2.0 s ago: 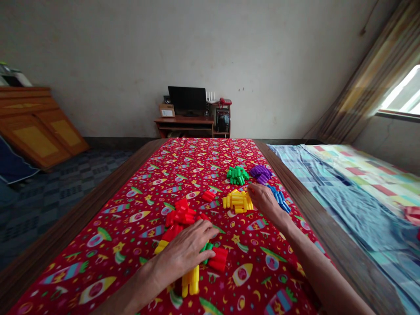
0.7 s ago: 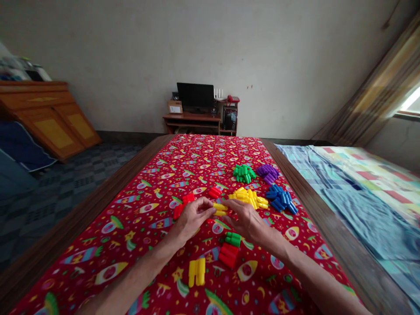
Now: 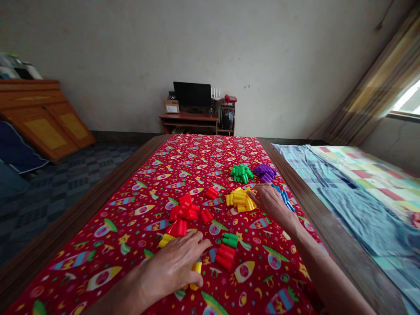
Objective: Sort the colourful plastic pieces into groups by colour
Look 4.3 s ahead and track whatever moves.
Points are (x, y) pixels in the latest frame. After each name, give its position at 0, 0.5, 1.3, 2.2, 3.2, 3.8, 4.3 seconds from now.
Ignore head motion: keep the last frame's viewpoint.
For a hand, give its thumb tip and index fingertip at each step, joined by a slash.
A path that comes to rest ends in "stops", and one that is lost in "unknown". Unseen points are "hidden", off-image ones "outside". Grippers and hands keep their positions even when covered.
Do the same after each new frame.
yellow plastic block: (196, 274) (209, 243) (254, 179) hidden hidden hidden hidden
green plastic block: (230, 240) (230, 240) (230, 240) hidden (246, 165) hidden hidden
bunch of red plastic blocks: (185, 208) (185, 208) (185, 208) (190, 214) (194, 207) stops
left hand: (200, 276)/(212, 251) (212, 235)/(211, 232) (201, 204)/(206, 207) (193, 209)/(196, 197) (194, 206)/(197, 203) stops
right hand: (250, 194)/(254, 197) (219, 228)/(213, 219) (258, 183)/(253, 183) unknown

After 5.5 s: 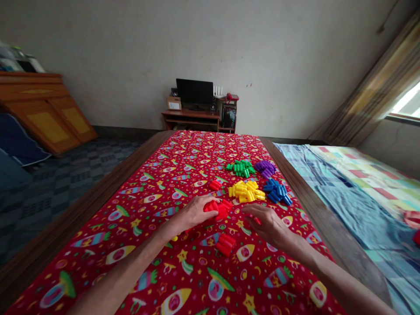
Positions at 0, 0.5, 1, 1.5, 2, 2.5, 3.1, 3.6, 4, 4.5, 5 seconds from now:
yellow two-peg plastic block: (175, 238) (175, 238) (175, 238) (175, 238) (175, 238) (175, 238) (175, 238) (175, 238) (177, 235) (181, 231) (191, 227)
small red plastic block: (215, 185) (215, 185) (215, 185) (215, 185) (215, 185) (215, 185) (215, 187) (242, 222) hidden hidden hidden
bunch of red plastic blocks: (217, 209) (207, 219) (217, 215) (257, 224) (262, 223) (262, 220) (266, 215) stops
pair of red plastic blocks: (184, 222) (184, 222) (184, 222) (184, 222) (184, 222) (184, 222) (184, 222) (184, 222) (191, 225) (194, 227) (206, 227)
left hand: (216, 212)/(219, 203) (203, 227)/(210, 210) (216, 224)/(226, 210) (251, 231)/(263, 216) (252, 217)/(255, 218) (254, 224)/(258, 220) (216, 189)/(224, 183) (254, 233)/(251, 202) (200, 227)/(207, 215) (182, 230)/(193, 219) (202, 223)/(210, 217)
right hand: (246, 219)/(238, 215) (227, 224)/(222, 222) (278, 219)/(274, 212) (277, 218)/(269, 212) (271, 210)/(264, 207) (275, 228)/(271, 210) (263, 241)/(251, 223) (253, 237)/(242, 220) (283, 228)/(278, 221) (281, 222)/(272, 215) (222, 250)/(216, 247)

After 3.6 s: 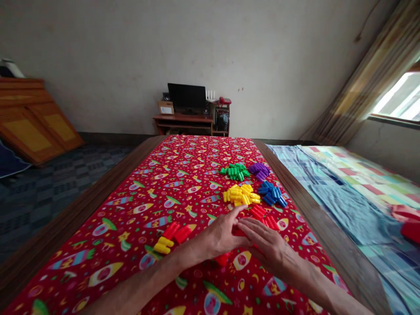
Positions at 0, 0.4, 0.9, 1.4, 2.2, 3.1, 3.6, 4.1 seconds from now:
yellow two-peg plastic block: (163, 246) (169, 244) (174, 243) (185, 237) (180, 235) (180, 235) (202, 229) (222, 224)
bunch of red plastic blocks: (264, 219) (264, 219) (264, 219) (264, 219) (261, 228) (260, 232) stops
pair of red plastic blocks: (177, 233) (185, 234) (188, 237) (201, 237) (246, 227) hidden hidden hidden
left hand: (251, 240)/(246, 207) (195, 236)/(202, 224) (176, 241)/(187, 229) (196, 233)/(205, 225) (248, 232)/(254, 224) (243, 233)/(253, 226) (198, 235)/(204, 222) (221, 213)/(220, 205)
right hand: (249, 244)/(238, 228) (280, 232)/(274, 225) (278, 227)/(268, 219) (218, 261)/(212, 257) (266, 220)/(257, 210) (262, 210)/(261, 217) (271, 204)/(264, 203) (217, 230)/(211, 217)

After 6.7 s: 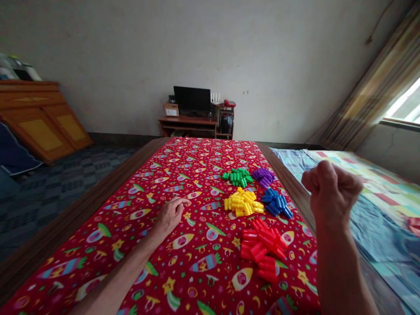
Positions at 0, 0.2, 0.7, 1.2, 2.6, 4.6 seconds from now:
bunch of red plastic blocks: (262, 246) (262, 246) (262, 246) (262, 246) (260, 222) (108, 226)
heap of multicoloured plastic blocks: (257, 208) (257, 208) (257, 208) (257, 208) (255, 201) (150, 206)
left hand: (182, 205)/(189, 205) (182, 204)/(189, 205) (182, 205)/(189, 205) (182, 204)/(189, 205) (287, 275)/(286, 260) (179, 225)/(183, 220)
right hand: (324, 160)/(324, 187) (296, 167)/(298, 177) (293, 181)/(289, 187) (291, 183)/(286, 190) (273, 165)/(264, 169) (161, 174)/(156, 181)

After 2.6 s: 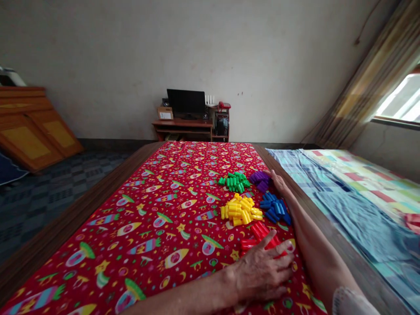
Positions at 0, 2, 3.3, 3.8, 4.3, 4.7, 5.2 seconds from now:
bunch of red plastic blocks: (260, 237) (122, 242) hidden hidden hidden hidden hidden
heap of multicoloured plastic blocks: (254, 207) (141, 218) (149, 227) (147, 230) (153, 229) (145, 244) (155, 243)
left hand: (292, 292)/(289, 272) (173, 239)/(177, 232) (135, 194)/(130, 180) (133, 199)/(135, 190) (142, 182)/(147, 180) (139, 213)/(153, 198) (137, 268)/(140, 227)
right hand: (271, 169)/(262, 172) (152, 183)/(148, 190) (148, 178)/(148, 173) (128, 198)/(132, 205) (177, 188)/(177, 186) (163, 205)/(157, 199) (158, 248)/(143, 219)

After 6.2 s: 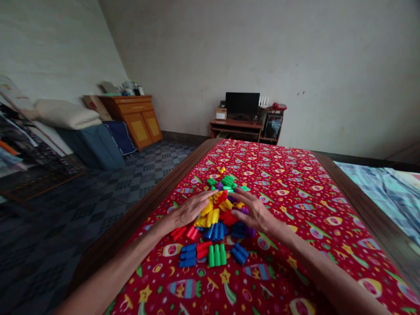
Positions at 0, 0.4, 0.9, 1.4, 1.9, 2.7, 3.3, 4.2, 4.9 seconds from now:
heap of multicoloured plastic blocks: (215, 220) (217, 218) (229, 223) (240, 225) (260, 237) (264, 217) (256, 223) (257, 232) (255, 230)
left hand: (208, 200)/(217, 191) (192, 273)/(193, 221) (219, 244)/(216, 196) (222, 185)/(226, 180) (248, 246)/(256, 219) (244, 189)/(247, 183) (265, 179)/(266, 180) (237, 197)/(241, 194) (231, 193)/(234, 190)
right hand: (231, 213)/(227, 194) (228, 169)/(226, 169) (224, 196)/(219, 197) (267, 198)/(258, 192) (290, 250)/(279, 222) (299, 209)/(291, 199) (273, 180)/(266, 184) (283, 210)/(283, 212) (291, 210)/(287, 195)

